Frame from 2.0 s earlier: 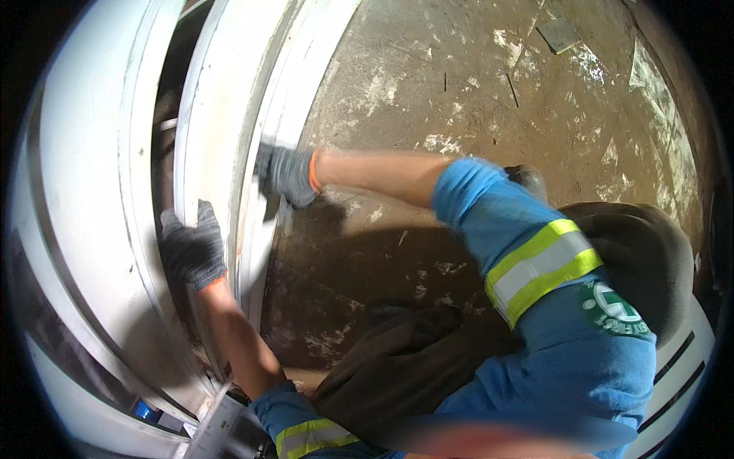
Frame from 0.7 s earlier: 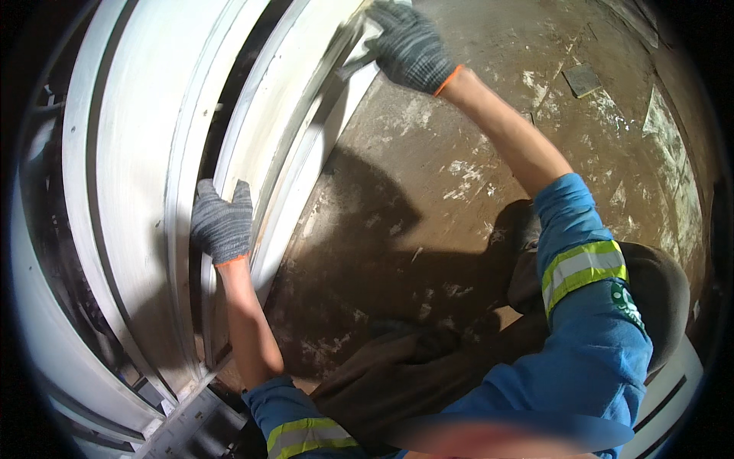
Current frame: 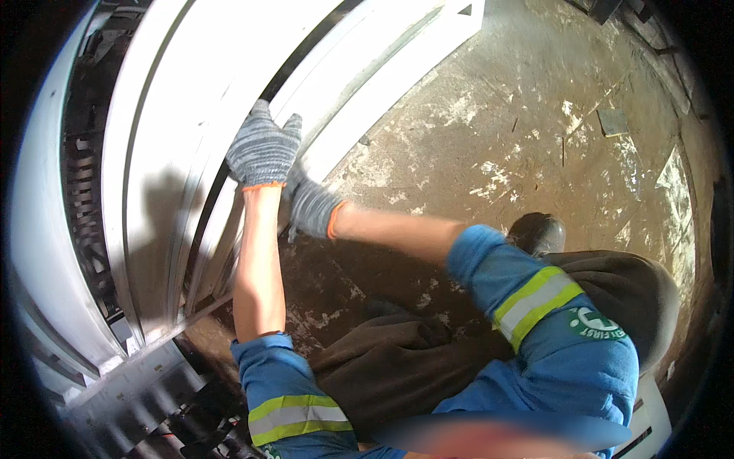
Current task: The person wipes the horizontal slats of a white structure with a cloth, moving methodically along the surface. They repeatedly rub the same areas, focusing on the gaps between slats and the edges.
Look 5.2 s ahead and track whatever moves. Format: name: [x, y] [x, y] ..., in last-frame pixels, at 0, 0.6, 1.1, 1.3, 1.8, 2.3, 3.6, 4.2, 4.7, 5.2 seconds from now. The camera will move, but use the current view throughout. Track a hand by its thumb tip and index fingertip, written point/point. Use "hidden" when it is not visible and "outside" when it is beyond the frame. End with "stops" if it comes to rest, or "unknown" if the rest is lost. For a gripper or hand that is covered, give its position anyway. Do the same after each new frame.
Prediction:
dark gray sandpaper piece: [291, 224] [322, 246] [345, 262] [346, 263] [265, 323] [220, 307] [250, 336] [229, 275] [307, 159] [233, 281]
left hand: [294, 111]/[257, 99] [329, 252]/[322, 211] [343, 274]/[337, 266] [347, 275]/[340, 268] [274, 321]/[262, 317] [229, 309]/[219, 313] [252, 329]/[243, 331] [231, 276]/[224, 273] [310, 161]/[300, 155] [239, 272]/[235, 266]
right hand: [287, 210]/[282, 180] [338, 237]/[339, 226] [455, 24]/outside [385, 79]/[386, 51] [279, 281]/[268, 277] [355, 118]/[330, 86] [238, 285]/[230, 290] [356, 127]/[319, 128] [354, 57]/[310, 55] [362, 32]/[337, 18]

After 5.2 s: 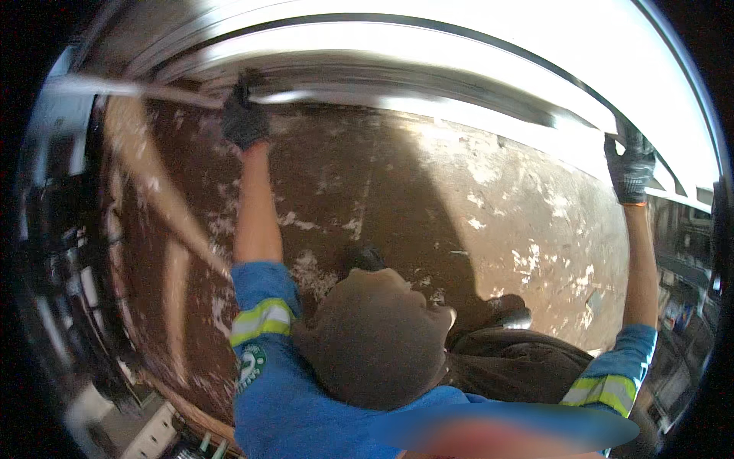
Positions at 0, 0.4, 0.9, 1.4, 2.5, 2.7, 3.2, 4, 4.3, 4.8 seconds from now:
dark gray sandpaper piece: [245, 90] [432, 180] [318, 181] [268, 78] [255, 158] [254, 155] [440, 143] [530, 154] hidden hidden
left hand: [264, 88]/[265, 78] [429, 178]/[430, 165] [315, 175]/[312, 160] [270, 77]/[268, 66] [260, 170]/[248, 157] [264, 160]/[256, 149] [427, 156]/[430, 126] [531, 97]/[553, 74] [538, 96]/[543, 75] [492, 76]/[502, 50]
right hand: [614, 136]/[624, 118] [617, 185]/[634, 170] [432, 108]/[457, 82] [540, 139]/[537, 109] [505, 102]/[535, 111] [323, 125]/[337, 94] [446, 149]/[433, 144] [542, 153]/[532, 152] [593, 154]/[583, 147] [622, 163]/[614, 165]

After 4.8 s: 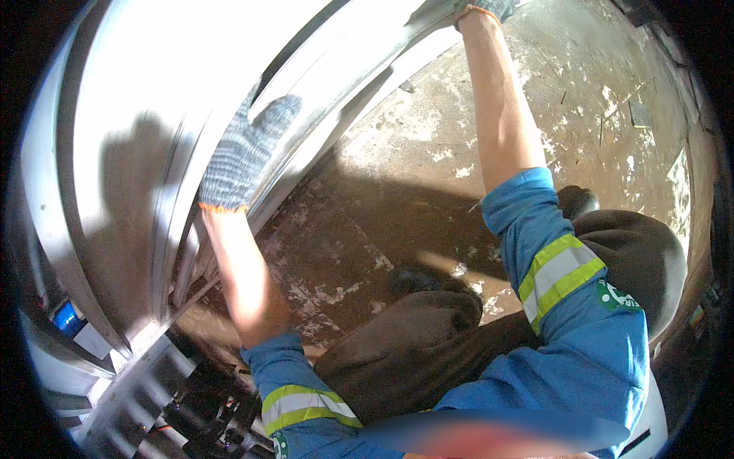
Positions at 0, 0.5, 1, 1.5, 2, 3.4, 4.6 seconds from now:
dark gray sandpaper piece: hidden hidden hidden [354, 97] hidden hidden [421, 43]
left hand: [290, 109]/[270, 79] [279, 124]/[240, 101] [266, 124]/[234, 114] [264, 121]/[232, 118] [262, 118]/[231, 118] [229, 146]/[223, 141] [216, 159]/[210, 160]
right hand: outside [364, 50]/[397, 31] [394, 24]/[399, 21] [326, 73]/[363, 61] outside outside [400, 18]/[443, 24]

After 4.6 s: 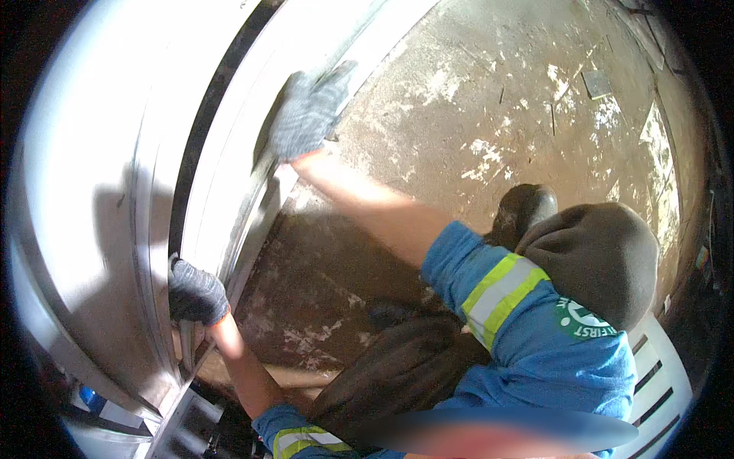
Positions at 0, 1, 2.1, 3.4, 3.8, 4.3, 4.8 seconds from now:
dark gray sandpaper piece: [329, 92] [341, 263] [238, 281] [318, 285] [260, 365] [212, 325] [200, 326]
left hand: [180, 251]/[176, 252] [331, 260]/[315, 254] [226, 284]/[225, 289] [323, 282]/[311, 275] [259, 371]/[249, 368] [222, 332]/[205, 325] [241, 204]/[206, 192]
right hand: [300, 73]/[351, 60] [327, 174]/[322, 147] [234, 140]/[195, 139] [316, 131]/[292, 121] [288, 288]/[272, 289] [325, 39]/[250, 49] outside

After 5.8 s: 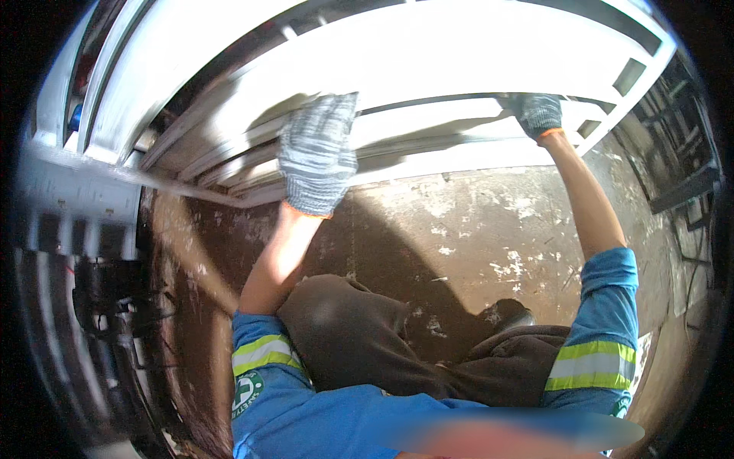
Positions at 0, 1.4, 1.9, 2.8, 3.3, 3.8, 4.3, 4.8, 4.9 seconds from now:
dark gray sandpaper piece: [346, 109] [394, 145] [430, 127] [219, 173] [229, 171] [238, 165] [254, 157] [268, 153] [274, 151]
left hand: [340, 129]/[355, 99] [369, 157]/[394, 137] [421, 134]/[433, 110] [219, 180]/[220, 165] [226, 180]/[231, 163] [237, 174]/[244, 158] [252, 163]/[259, 150] [265, 160]/[270, 150] [268, 158]/[273, 147]
right hand: [502, 92]/[511, 84] [417, 173]/[405, 162] [463, 170]/[441, 157] [477, 115]/[468, 92] [477, 116]/[469, 92] [467, 117]/[461, 96] [460, 117]/[451, 95] [443, 114]/[446, 104] [447, 115]/[438, 97]

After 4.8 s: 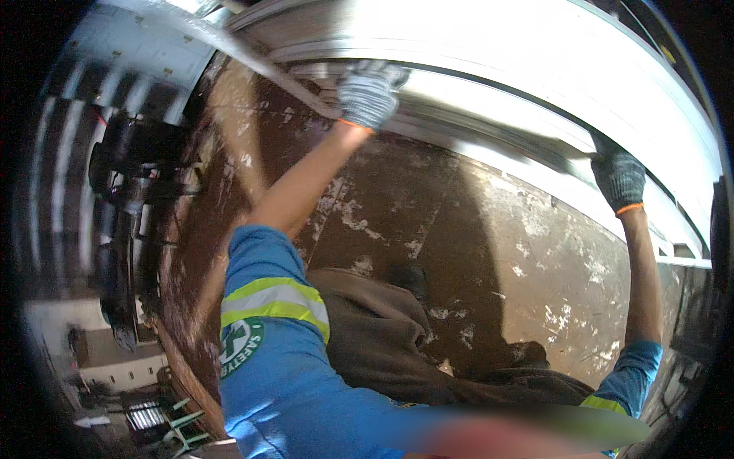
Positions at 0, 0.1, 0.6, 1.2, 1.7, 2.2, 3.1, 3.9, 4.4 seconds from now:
dark gray sandpaper piece: [396, 77] [403, 78] [326, 73] [362, 75] [346, 77] [478, 96] [600, 146] [581, 261] [534, 264]
left hand: [388, 84]/[399, 75] [393, 83]/[404, 74] [328, 83]/[338, 67] [357, 80]/[368, 66] [342, 80]/[350, 69] [469, 106]/[484, 83] [587, 153]/[609, 137] [568, 253]/[589, 265] [526, 257]/[540, 266]
right hand: [596, 154]/[603, 147] [599, 158]/[601, 135] [603, 163]/[602, 134] [601, 160]/[600, 131] [594, 158]/[595, 129] [596, 160]/[594, 128] [648, 203]/[655, 175] [687, 252]/[696, 233] unknown

